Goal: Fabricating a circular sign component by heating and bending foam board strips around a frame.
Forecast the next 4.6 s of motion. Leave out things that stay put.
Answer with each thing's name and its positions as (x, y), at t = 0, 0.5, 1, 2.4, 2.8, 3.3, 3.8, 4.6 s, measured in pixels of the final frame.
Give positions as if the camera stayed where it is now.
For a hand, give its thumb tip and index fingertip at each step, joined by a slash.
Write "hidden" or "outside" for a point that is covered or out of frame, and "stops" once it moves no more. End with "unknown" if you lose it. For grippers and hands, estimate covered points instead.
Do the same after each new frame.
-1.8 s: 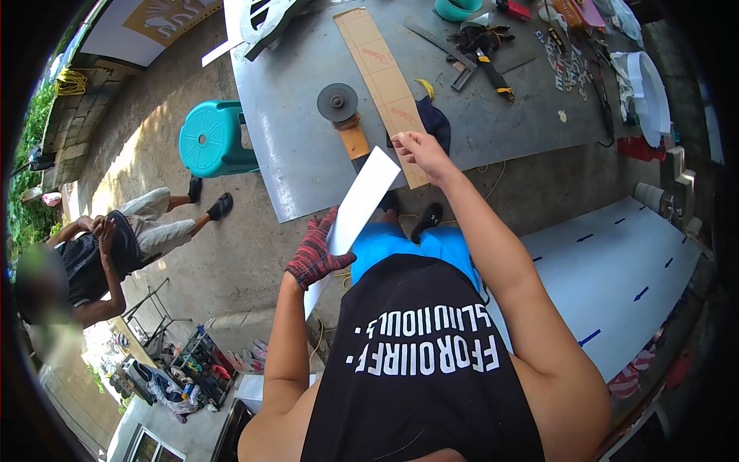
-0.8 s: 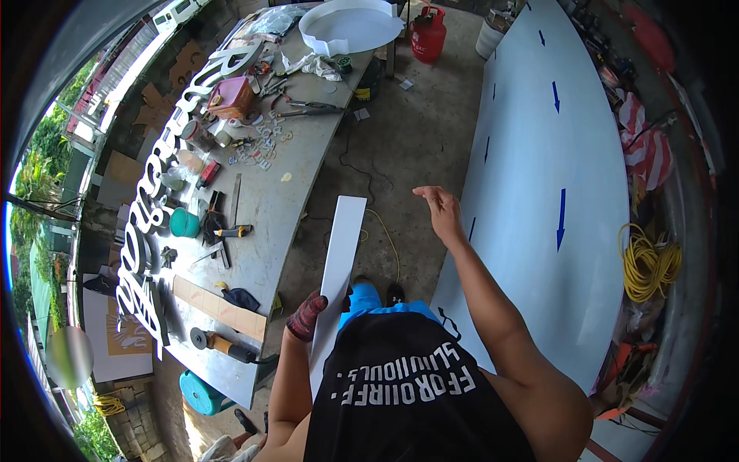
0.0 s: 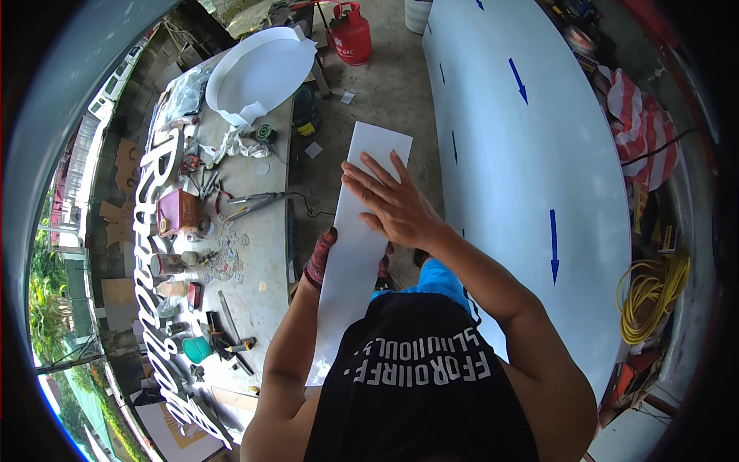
white foam board strip: (354, 248) (401, 123) (392, 53) outside outside outside (307, 5) (325, 2)
left hand: (329, 232)/(381, 228) (375, 106)/(415, 119) (375, 36)/(408, 53) outside outside outside outside/(295, 10) (313, 1)/(328, 12)
right hand: (364, 214)/(347, 177) (421, 101)/(415, 63) (394, 43)/(381, 19) outside outside outside (363, 7)/(371, 17) (306, 16)/(302, 14)

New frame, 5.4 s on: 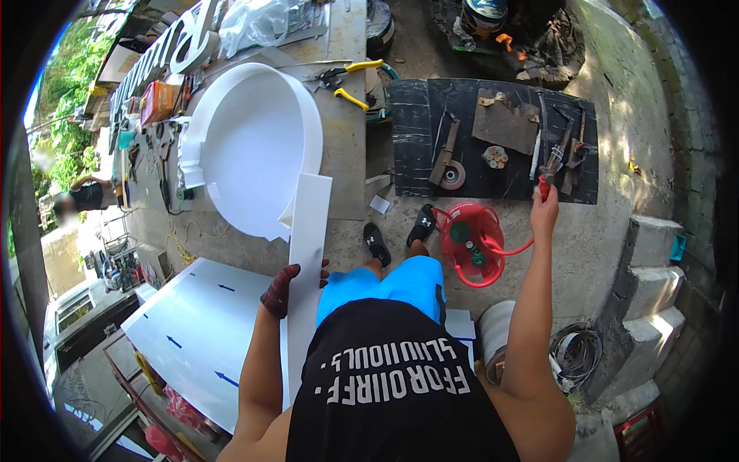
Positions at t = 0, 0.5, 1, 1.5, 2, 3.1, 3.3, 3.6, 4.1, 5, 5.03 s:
white foam board strip: (304, 286) (268, 286) (264, 277) (299, 306) (336, 336) (318, 333) (336, 324) (370, 312) (361, 310) (359, 301) (359, 301)
gas torch with red handle and hose: (553, 165) (506, 229) (558, 275) (574, 273) (592, 251) (592, 254) (536, 325) (480, 347) (463, 347) (462, 341) (462, 340)
left hand: (297, 267)/(322, 261) (264, 277)/(279, 259) (270, 280)/(277, 263) (301, 308)/(311, 292) (338, 345)/(345, 322) (325, 342)/(330, 319) (339, 332)/(351, 307) (375, 322)/(388, 293) (363, 321)/(378, 293) (363, 314)/(372, 287) (363, 314)/(372, 286)
right hand: (537, 187)/(545, 182) (512, 259)/(521, 250) (539, 282)/(547, 276) (536, 261)/(544, 257) (536, 230)/(545, 226) (581, 278)/(587, 264) (535, 331)/(539, 319) (495, 352)/(501, 344) (486, 350)/(490, 341) stops

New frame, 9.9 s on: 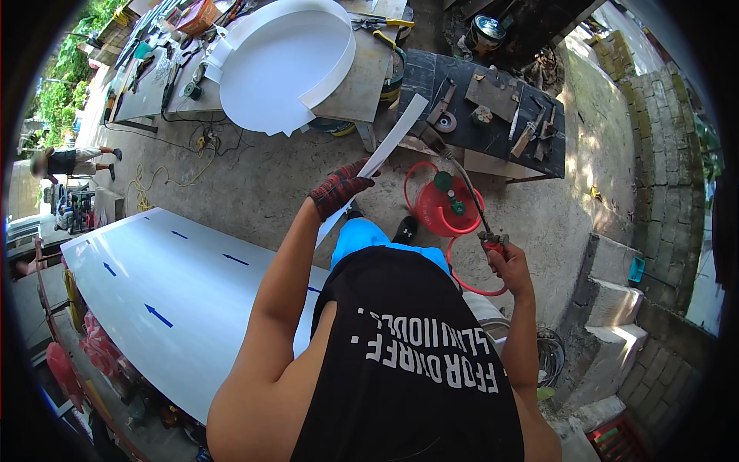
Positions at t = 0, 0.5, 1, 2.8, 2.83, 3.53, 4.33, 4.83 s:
white foam board strip: (365, 172) (358, 170) (274, 176) (323, 170) (322, 172) (337, 180) (339, 190) (347, 181)
gas torch with red handle and hose: (472, 191) (475, 192) (449, 186) (481, 171) (480, 173) (452, 185) (454, 188) (483, 182)
left hand: (369, 184)/(378, 166) (366, 180)/(360, 147) (331, 169)/(331, 117) (340, 168)/(343, 146) (340, 164)/(345, 147) (350, 177)/(355, 157) (353, 189)/(358, 166) (354, 194)/(358, 176)
right hand: (490, 252)/(487, 247) (492, 253)/(489, 248) (482, 247)/(486, 239) (496, 233)/(494, 228) (495, 235)/(494, 229) (480, 247)/(478, 240) (481, 252)/(478, 246) (492, 245)/(488, 246)

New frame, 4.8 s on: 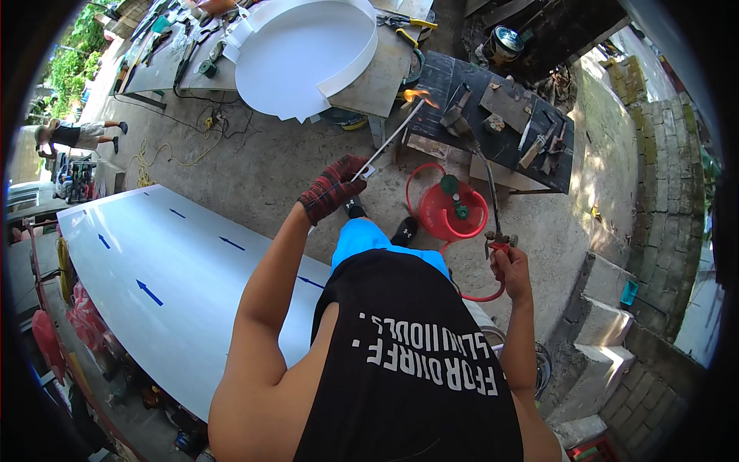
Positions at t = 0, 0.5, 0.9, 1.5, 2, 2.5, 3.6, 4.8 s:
gas torch with red handle and hose: (492, 187) (471, 189) (473, 183) (473, 182) (476, 179) (479, 177) (469, 184) (476, 179)

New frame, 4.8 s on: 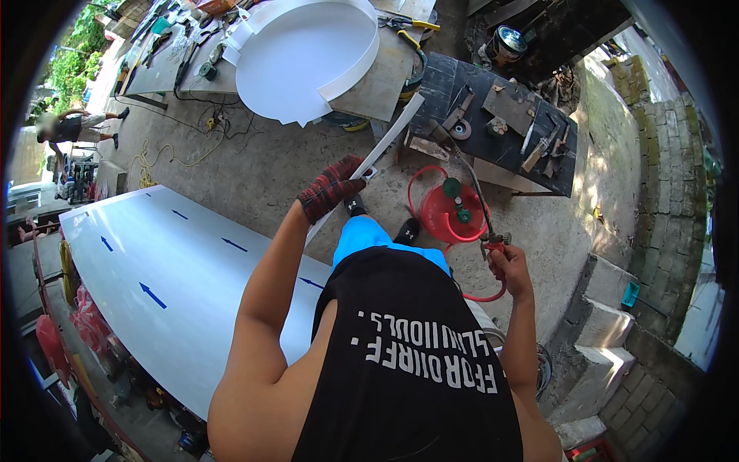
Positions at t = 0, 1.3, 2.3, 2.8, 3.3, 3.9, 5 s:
white foam board strip: (357, 174) (328, 174) (309, 140) (285, 142) (259, 142) (265, 128) (259, 145)
gas torch with red handle and hose: (478, 187) (532, 158) (514, 112) (517, 132) (501, 114) stops
left hand: (364, 185)/(372, 169) (338, 178)/(340, 151) (310, 150)/(321, 136) (280, 147)/(297, 132) (250, 148)/(271, 137) (266, 144)/(284, 126) (266, 144)/(287, 136)
right hand: (494, 253)/(487, 251) (520, 213)/(523, 212) (499, 142)/(512, 142) (505, 158)/(514, 157) (459, 128)/(462, 129) (293, 100)/(338, 88) (349, 131)/(363, 130)

